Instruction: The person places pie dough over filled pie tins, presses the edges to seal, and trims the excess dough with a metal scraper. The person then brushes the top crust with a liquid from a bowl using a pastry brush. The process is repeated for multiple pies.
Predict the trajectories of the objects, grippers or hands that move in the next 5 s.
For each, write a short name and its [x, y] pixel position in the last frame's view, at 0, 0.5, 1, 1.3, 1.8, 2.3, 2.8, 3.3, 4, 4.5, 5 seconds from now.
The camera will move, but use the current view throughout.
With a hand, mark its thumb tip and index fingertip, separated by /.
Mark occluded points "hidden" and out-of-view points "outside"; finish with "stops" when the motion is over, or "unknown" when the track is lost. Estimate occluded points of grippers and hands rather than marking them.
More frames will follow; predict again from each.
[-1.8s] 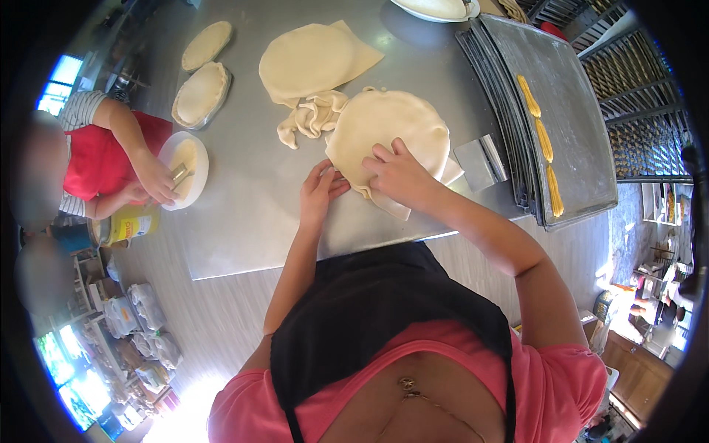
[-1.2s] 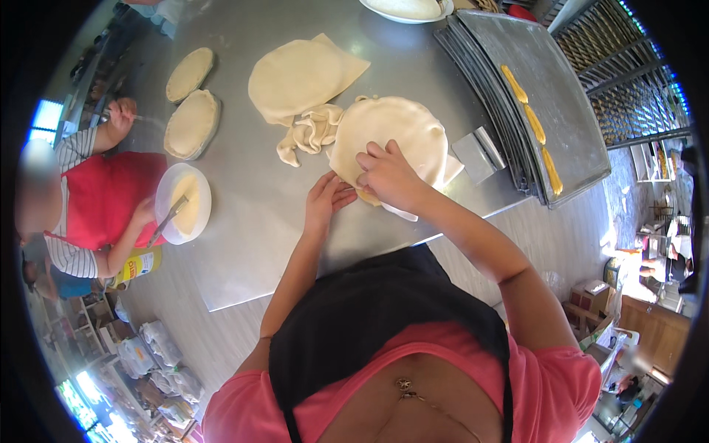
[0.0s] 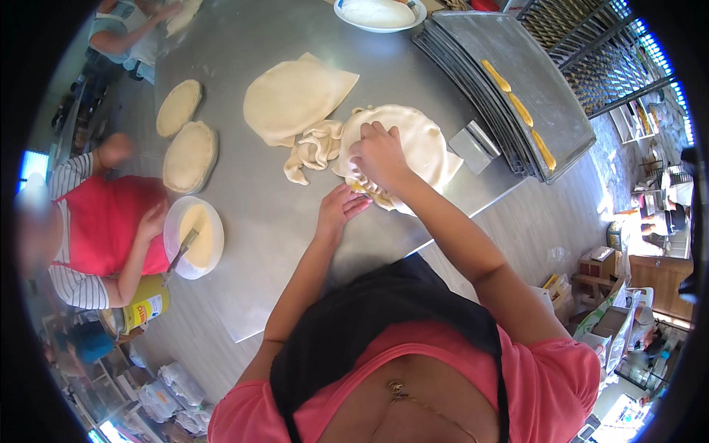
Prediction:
dough-covered pie in metal tin: [397, 153] [398, 175] [398, 175] [398, 175] [384, 162] [390, 161] [391, 162] [392, 163] [400, 148] [401, 145] [405, 143]
left hand: [348, 186]/[356, 184] [403, 247]/[410, 238] [379, 236]/[389, 241] [384, 230]/[400, 235] [413, 215]/[429, 218] [370, 231]/[382, 227] [338, 214]/[349, 210] [348, 193]/[350, 188] [420, 216]/[422, 215] [361, 200]/[368, 195] [428, 206]/[436, 208]
right hand: [360, 163]/[358, 162] [382, 215]/[380, 214] [364, 193]/[364, 192] [358, 173]/[358, 174] [348, 181]/[348, 183] [346, 174]/[346, 173] [356, 168]/[354, 167] [354, 148]/[355, 143] [377, 171]/[375, 175] [370, 157]/[368, 157] [389, 174]/[388, 178]

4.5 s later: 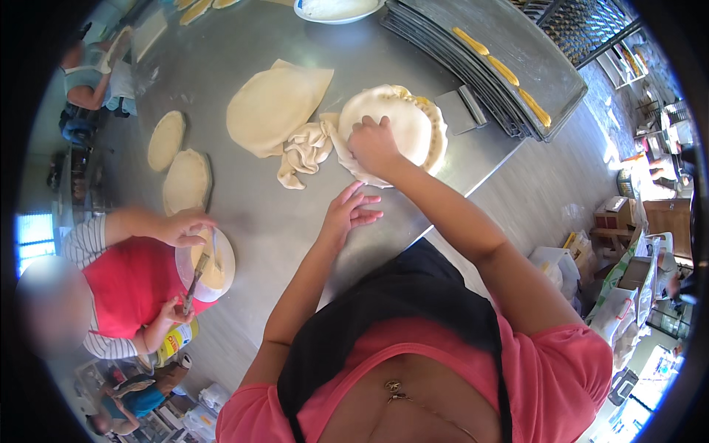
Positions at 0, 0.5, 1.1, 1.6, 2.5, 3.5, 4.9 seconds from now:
dough-covered pie in metal tin: [390, 131] [392, 127] [394, 133] [395, 133] [391, 134] [377, 136] [306, 107]
metal dough scraper: [461, 110] [461, 110] [461, 110] [461, 110] [461, 110] [461, 110] [381, 141]
left hand: [359, 193]/[367, 186] [428, 187]/[437, 187] [401, 208]/[412, 209] [392, 204]/[403, 204] [346, 150]/[355, 146] [303, 141]/[323, 138] [343, 141]/[343, 114]
right hand: [361, 148]/[360, 149] [383, 162]/[383, 166] [372, 157]/[373, 160] [359, 142]/[358, 143] [399, 111]/[403, 107] [404, 68]/[396, 80] [384, 165]/[392, 144]

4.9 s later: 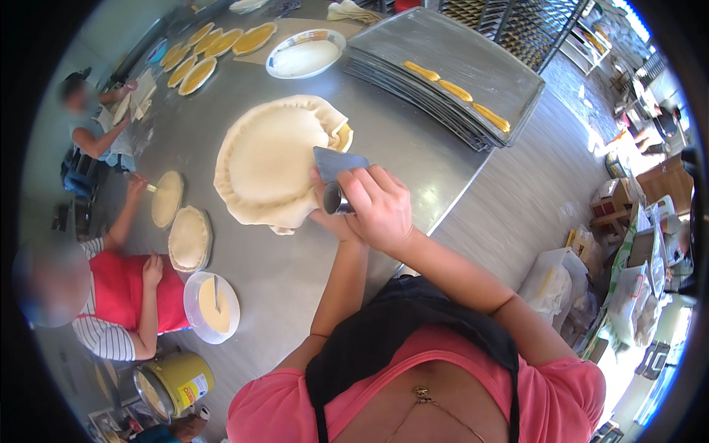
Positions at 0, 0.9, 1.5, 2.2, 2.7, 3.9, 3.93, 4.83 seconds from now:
dough-covered pie in metal tin: [279, 158] [285, 160] [284, 155] [306, 172] [324, 189] [324, 231] [323, 227] [282, 205]
metal dough scraper: [338, 177] [357, 162] [391, 161] [395, 166] [420, 163] [397, 167] [392, 165] [389, 164]
strips of trimmed dough: hidden hidden hidden hidden hidden [362, 160] [362, 160] [340, 167]
left hand: [314, 184]/[313, 160] [306, 195]/[289, 178] [288, 206]/[281, 185] [285, 226]/[279, 199] [272, 242]/[282, 214] [251, 241]/[272, 225] [250, 240]/[271, 223] [264, 264]/[264, 232]
right hand: [349, 199]/[350, 178] [379, 184]/[369, 162] [395, 170]/[392, 149] [407, 182]/[406, 163] [422, 183]/[426, 167] [413, 173]/[403, 159] [408, 174]/[399, 161] [338, 170]/[322, 169]

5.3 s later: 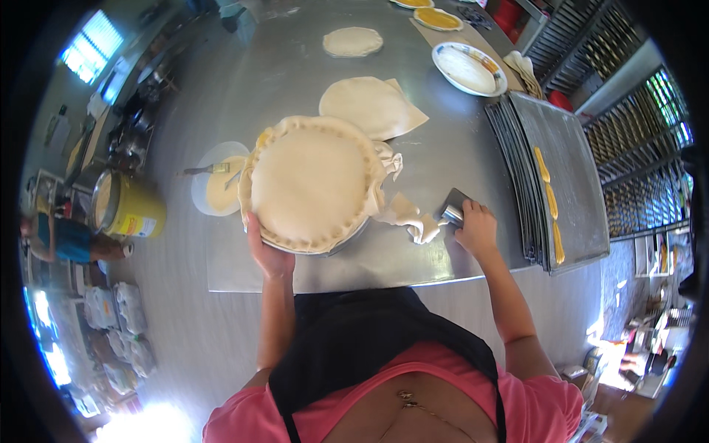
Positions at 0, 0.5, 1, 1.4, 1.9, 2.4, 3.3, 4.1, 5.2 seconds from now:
dough-covered pie in metal tin: [311, 184] [231, 176] [206, 149] [211, 92] [218, 87] [274, 65] [239, 112] [269, 132] [268, 137]
metal dough scraper: [453, 209] [392, 194] [291, 237] [244, 218] [232, 225] [225, 111] [209, 179] [219, 188] [229, 176]
left hand: [246, 213]/[259, 189] [170, 199]/[191, 174] [156, 150]/[181, 131] [173, 84]/[197, 74] [190, 75]/[213, 69] [250, 50]/[274, 49] [210, 91]/[238, 89] [241, 93]/[268, 95] [269, 78]/[291, 95]
right hand: [464, 227]/[467, 209] [397, 207]/[423, 192] [305, 242]/[331, 238] [252, 226]/[272, 229] [238, 229]/[252, 235] [236, 128]/[235, 115] [229, 192]/[217, 176] [241, 205]/[229, 205] [252, 189]/[243, 194]

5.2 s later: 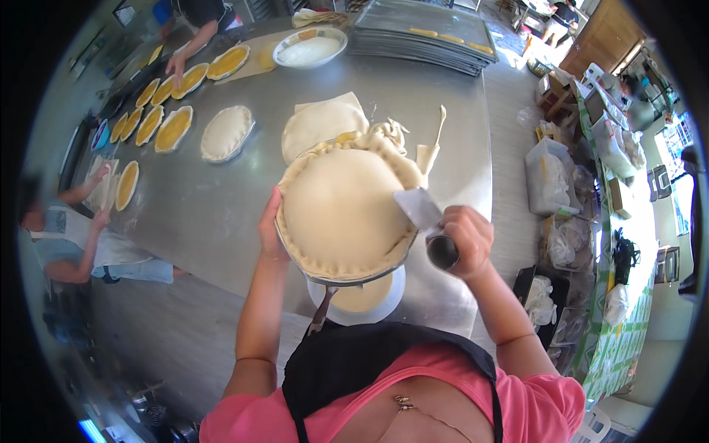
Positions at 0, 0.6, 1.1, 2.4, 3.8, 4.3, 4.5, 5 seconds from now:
dough-covered pie in metal tin: [347, 213] [348, 225] [389, 254] [391, 255] [342, 102] [426, 107] [424, 98] [424, 98]
metal dough scraper: [428, 225] [441, 195] [460, 201] [458, 156] [406, 147] [474, 167] [471, 190] [462, 235]
plastic bowl of egg wash with brush and fork: [357, 291] [357, 291] [357, 291] [357, 291] [357, 291] [357, 291] [357, 291] [357, 275]
strips of trimmed dough: [428, 154] [428, 154] [428, 154] [428, 154] [428, 154] [428, 154] [428, 154] [419, 205]
left hand: [273, 187]/[304, 174] [283, 184]/[313, 179] [309, 205]/[334, 199] [327, 198]/[352, 199] [279, 118]/[296, 111] [399, 99]/[402, 107] [401, 106]/[379, 107] [318, 262]/[319, 257]
right hand: [432, 215]/[447, 215] [439, 204]/[448, 193] [461, 193]/[474, 182] [455, 165]/[465, 151] [402, 158]/[397, 142] [479, 156]/[490, 150] [475, 176]/[481, 167] [458, 222]/[463, 206]

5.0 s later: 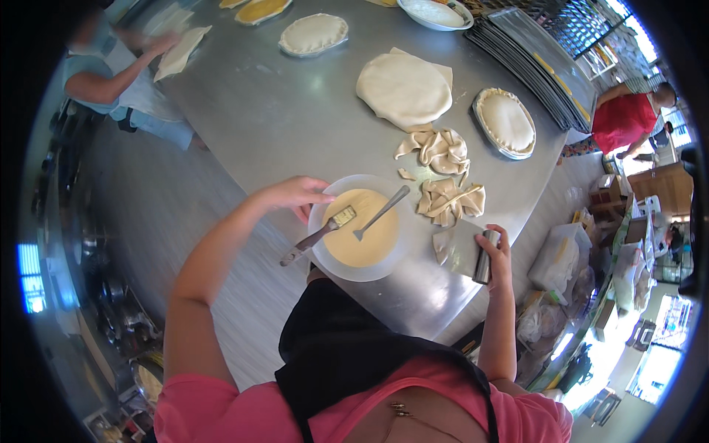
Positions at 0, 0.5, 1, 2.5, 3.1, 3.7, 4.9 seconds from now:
metal dough scraper: [471, 251] [477, 215] [427, 204] [364, 184] [365, 187] [366, 220] [419, 219]
plastic bowl of egg wash with brush and fork: [360, 227] [277, 147] [242, 93] [330, 35] [465, 51] [440, 28] [440, 28]
pile of dough scraps: [439, 150] [439, 150] [427, 148] [310, 120] [341, 168] [316, 130] [291, 96]
strips of trimmed dough: [450, 202] [420, 184] [361, 165] [270, 131] [279, 140] [287, 148] [315, 111]
left hand: [330, 195]/[332, 192] [269, 144]/[279, 144] [232, 115]/[242, 120] [328, 56]/[338, 62] [456, 54]/[453, 56] [312, 108]/[318, 80] [298, 113]/[292, 86]
right hand: [476, 238]/[487, 227] [475, 208]/[496, 176] [427, 194]/[440, 168] [374, 175]/[398, 160] [364, 177]/[382, 165] [376, 204]/[400, 189] [432, 204]/[442, 192]

